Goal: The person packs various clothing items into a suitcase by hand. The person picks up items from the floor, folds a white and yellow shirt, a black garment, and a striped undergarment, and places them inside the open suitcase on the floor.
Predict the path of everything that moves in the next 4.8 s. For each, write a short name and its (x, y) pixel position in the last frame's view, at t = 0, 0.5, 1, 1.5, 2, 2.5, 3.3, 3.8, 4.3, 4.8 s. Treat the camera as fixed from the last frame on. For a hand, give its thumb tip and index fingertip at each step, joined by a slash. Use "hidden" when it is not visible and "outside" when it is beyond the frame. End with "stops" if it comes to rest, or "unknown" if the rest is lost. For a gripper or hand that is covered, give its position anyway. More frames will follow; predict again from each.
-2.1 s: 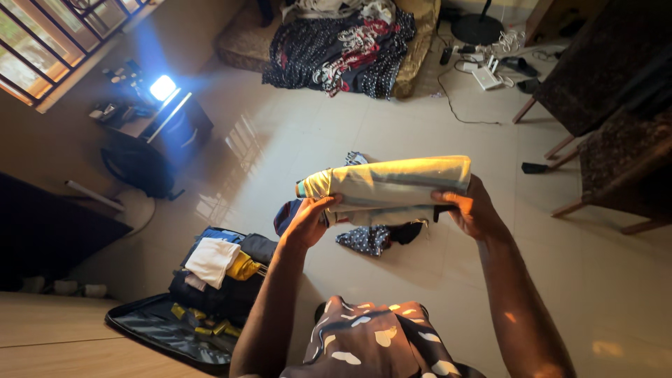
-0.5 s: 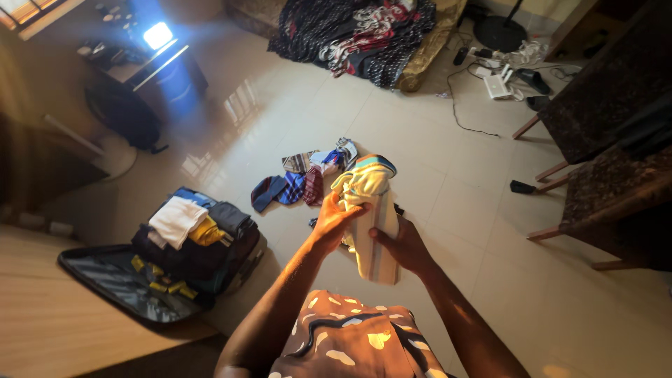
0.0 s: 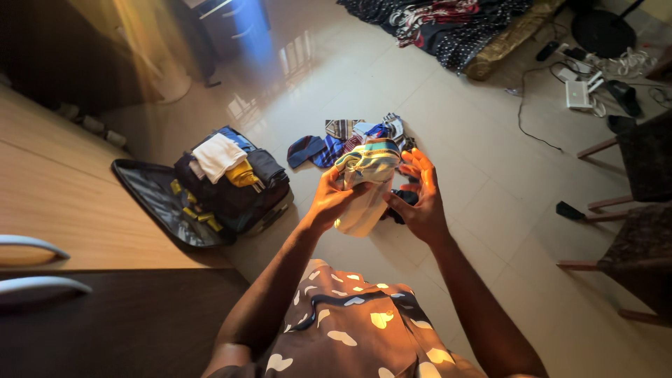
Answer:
pale yellow striped shirt: (365, 189) (313, 193) (266, 162) (232, 139) (212, 125) (209, 138) (172, 135) (179, 128) (195, 124) (190, 135)
left hand: (369, 185)/(364, 162) (295, 179)/(301, 162) (237, 161)/(237, 148) (209, 157)/(202, 147) (199, 137)/(195, 131) (185, 140)/(181, 134) (168, 174)/(161, 170) (161, 157)/(152, 158) (168, 143)/(156, 142) (188, 159)/(187, 169)
right hand: (385, 197)/(412, 155) (302, 205)/(307, 177) (248, 167)/(254, 165) (214, 136)/(219, 137) (201, 115)/(203, 123) (190, 112)/(188, 108) (147, 108)/(147, 103) (172, 93)/(169, 90) (199, 99)/(198, 99) (173, 109)/(164, 104)

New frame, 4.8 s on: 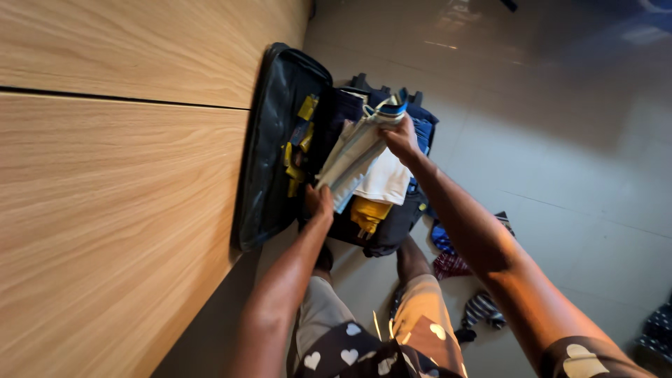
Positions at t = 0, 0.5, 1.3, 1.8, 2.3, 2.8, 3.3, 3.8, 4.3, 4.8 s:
pale yellow striped shirt: (357, 152) (356, 150) (355, 158) (356, 158) (326, 167) stops
left hand: (325, 182)/(312, 183) (350, 189)/(316, 175) (389, 207)/(350, 168) (386, 214)/(351, 172) (381, 234)/(360, 206) (440, 249)/(431, 196) outside outside outside outside
right hand: (380, 131)/(379, 115) (363, 125)/(381, 94) (341, 142)/(361, 110) (346, 141)/(362, 118) (376, 214)/(375, 173) (461, 265)/(488, 192) outside outside outside outside

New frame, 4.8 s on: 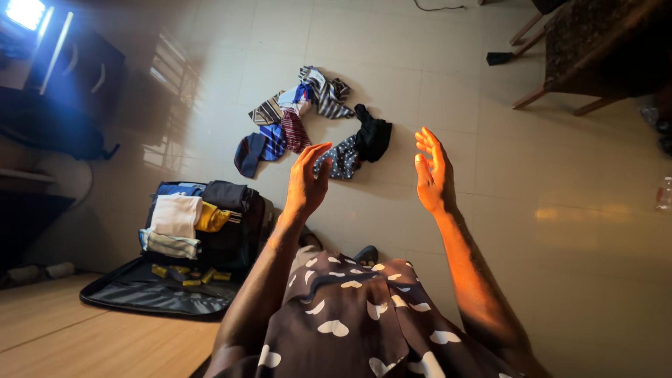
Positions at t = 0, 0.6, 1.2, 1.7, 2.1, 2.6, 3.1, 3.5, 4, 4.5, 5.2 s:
black Milano shirt with red and white patch: (373, 136) (373, 136) (373, 136) (373, 136) (373, 136) (373, 136) (371, 123) (365, 117) (383, 88) (404, 59) (402, 30)
left hand: (329, 158)/(329, 144) (354, 126)/(354, 112) (364, 77)/(364, 63) (389, 44)/(384, 25) (369, 49)/(365, 36) (352, 98)/(351, 92) (356, 119)/(358, 114) (361, 120)/(360, 112) (371, 91)/(370, 98) (402, 39)/(408, 42) outside
right hand: (419, 155)/(423, 128) (419, 128)/(424, 100) (394, 77)/(405, 52) (401, 40)/(404, 17) (390, 46)/(392, 38) (374, 97)/(375, 100) (360, 119)/(362, 120) (369, 113)/(371, 116) (401, 48)/(397, 48) outside (436, 11)/outside

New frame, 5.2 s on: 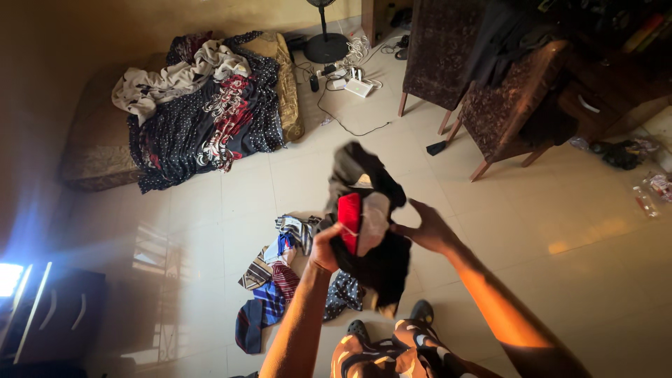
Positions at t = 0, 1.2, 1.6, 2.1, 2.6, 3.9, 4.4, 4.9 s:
black Milano shirt with red and white patch: (366, 228) (442, 290) (424, 334) (395, 286) (393, 252) (407, 289) (432, 281) (442, 278)
left hand: (332, 223)/(349, 217) (375, 294)/(376, 285) (345, 285)/(349, 287) (316, 267)/(314, 263) (295, 257)/(289, 240) (317, 282)/(320, 274) (326, 314)/(321, 301) (299, 281)/(303, 280)
right hand: (393, 229)/(404, 200) (518, 249)/(512, 230) (489, 272)/(487, 251) (502, 242)/(497, 219) (479, 222)/(477, 204) (503, 256)/(503, 247) (536, 228)/(535, 220) (583, 207)/(577, 195)

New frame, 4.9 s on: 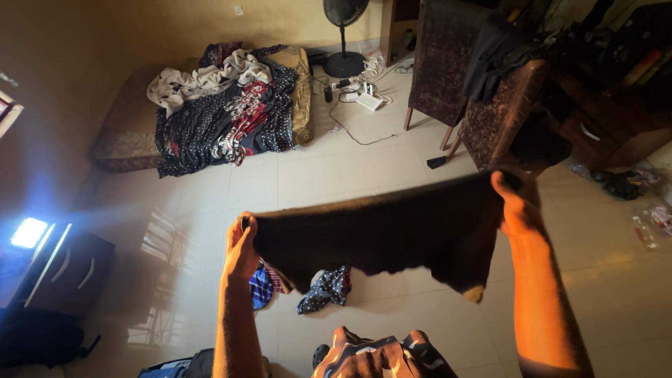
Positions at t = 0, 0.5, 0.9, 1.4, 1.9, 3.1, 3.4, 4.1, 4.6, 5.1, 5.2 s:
black Milano shirt with red and white patch: (378, 233) (361, 240) (357, 239) (359, 249) (346, 259) (376, 261) (381, 243) (358, 266) (358, 260) (354, 244) (358, 245)
left hand: (253, 216)/(258, 218) (316, 205)/(327, 209) (361, 224)/(363, 215) (333, 214)/(341, 211) (317, 222)/(325, 212) (327, 248)/(319, 237) (336, 236)/(342, 230) (334, 238)/(333, 231) (298, 249)/(306, 244) (304, 227)/(296, 221) (309, 218)/(308, 201)
right hand: (496, 175)/(496, 166) (407, 195)/(404, 201) (370, 245)/(372, 189) (413, 210)/(402, 193) (379, 241)/(378, 229) (409, 235)/(406, 210) (426, 226)/(424, 196) (415, 231)/(393, 235) (426, 224)/(415, 223) (417, 217)/(420, 226) (420, 216)/(422, 221)

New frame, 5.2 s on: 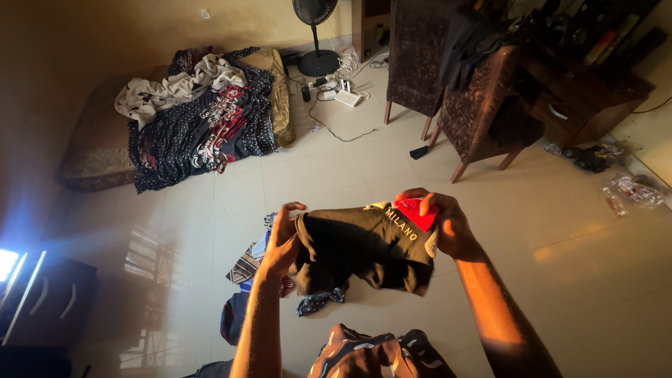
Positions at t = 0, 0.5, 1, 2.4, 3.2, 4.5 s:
black Milano shirt with red and white patch: (363, 247) (377, 240) (366, 247) (365, 225) (370, 259) (370, 245)
left hand: (311, 225)/(308, 207) (315, 222)/(329, 215) (336, 239)/(331, 219) (325, 244)/(316, 210) (349, 245)/(366, 241) (322, 238)/(322, 214)
right hand: (424, 212)/(425, 217) (422, 215)/(430, 206) (429, 209)/(404, 221) (416, 204)/(411, 179) (409, 204)/(382, 210) (408, 215)/(412, 221)

